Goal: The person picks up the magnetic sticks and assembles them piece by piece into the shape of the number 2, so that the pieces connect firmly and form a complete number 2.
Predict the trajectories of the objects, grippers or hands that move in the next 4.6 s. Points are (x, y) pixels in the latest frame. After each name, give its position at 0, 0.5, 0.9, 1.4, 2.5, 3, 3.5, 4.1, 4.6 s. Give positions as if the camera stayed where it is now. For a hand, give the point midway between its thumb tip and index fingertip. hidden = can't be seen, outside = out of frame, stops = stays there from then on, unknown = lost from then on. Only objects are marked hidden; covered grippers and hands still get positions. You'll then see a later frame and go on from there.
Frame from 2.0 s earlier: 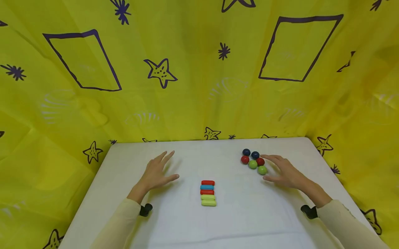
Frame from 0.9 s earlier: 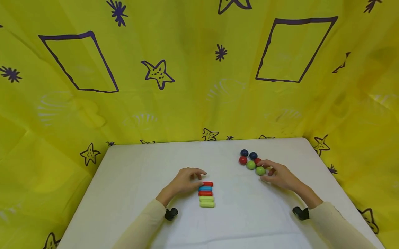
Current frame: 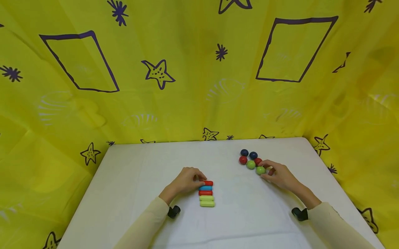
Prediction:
red magnetic stick: (208, 183) (207, 182) (207, 181) (212, 178) (227, 179) (230, 179) (232, 180) (233, 180) (236, 180)
light green magnetic ball: (261, 170) (260, 172) (259, 174) (256, 176) (243, 179) (243, 179) (243, 179) (243, 179) (246, 179)
left hand: (208, 183) (209, 183) (209, 182) (214, 181) (229, 181) (233, 181) (234, 181) (235, 181) (237, 174)
right hand: (263, 172) (263, 173) (262, 175) (259, 178) (247, 180) stops

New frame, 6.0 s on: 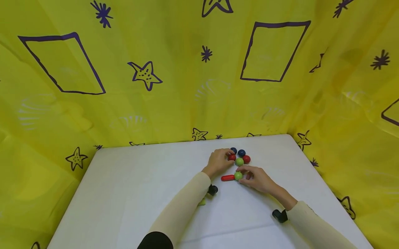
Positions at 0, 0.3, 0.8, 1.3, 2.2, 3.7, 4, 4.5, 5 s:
red magnetic stick: (228, 178) (228, 177) (228, 178) (228, 178) (227, 175) (214, 176) (209, 173) (204, 165) (200, 158)
light green magnetic ball: (238, 176) (238, 176) (238, 176) (238, 176) (237, 174) (224, 175) (219, 172) (213, 163) (209, 157)
red magnetic ball: (232, 158) (232, 157) (229, 159) (220, 163) (215, 175) (204, 177) (198, 174) (193, 165) (191, 158)
left hand: (238, 158) (237, 158) (234, 159) (225, 163) (219, 175) (208, 177) (203, 174) (198, 166) (195, 159)
right hand: (241, 178) (241, 178) (241, 178) (241, 178) (240, 176) (227, 176) (222, 173) (216, 163) (212, 156)

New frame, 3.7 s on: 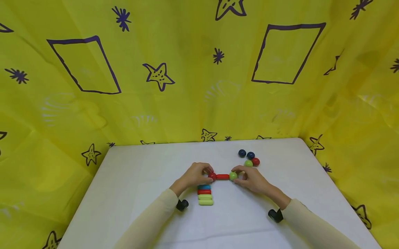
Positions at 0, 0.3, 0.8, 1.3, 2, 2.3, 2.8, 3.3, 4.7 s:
red magnetic stick: (223, 177) (217, 174) (212, 165) (209, 158) stops
light green magnetic ball: (233, 176) (228, 173) (222, 164) (218, 158) stops
red magnetic ball: (213, 177) (207, 174) (202, 165) (200, 159) stops
left hand: (216, 178) (212, 175) (207, 166) (204, 159) stops
right hand: (236, 178) (231, 174) (224, 164) (221, 157) (220, 155) (220, 155) (215, 160) (207, 179) (207, 182)

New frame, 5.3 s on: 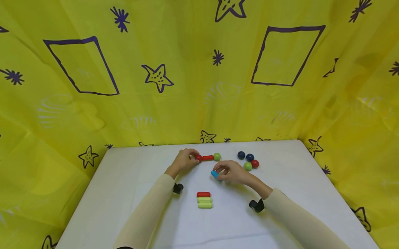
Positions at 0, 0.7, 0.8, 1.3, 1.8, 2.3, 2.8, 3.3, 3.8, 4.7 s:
blue magnetic stick: (215, 174) (221, 166) stops
right hand: (218, 176) (223, 166) (223, 165) (222, 164) (222, 163) (221, 163) (221, 162) (221, 164) (234, 162) (257, 163)

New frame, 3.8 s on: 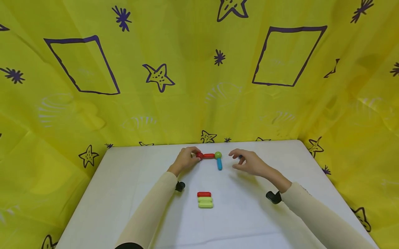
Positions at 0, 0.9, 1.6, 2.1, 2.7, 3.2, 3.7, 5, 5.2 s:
red magnetic ball: (256, 164) (256, 164) (256, 163) (255, 163) (256, 163) (256, 163) (257, 165) (249, 177) (245, 178)
right hand: (234, 162) (258, 163) (259, 164) (258, 164) (259, 165) (259, 164) (260, 167) (252, 178) (247, 179)

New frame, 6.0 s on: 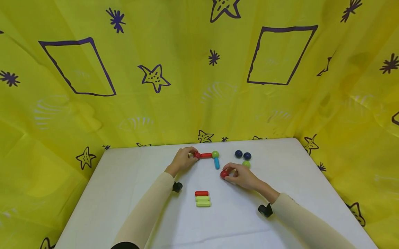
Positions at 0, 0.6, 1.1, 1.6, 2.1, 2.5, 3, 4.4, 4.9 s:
left hand: (201, 156) (204, 154) (218, 157) (220, 164) stops

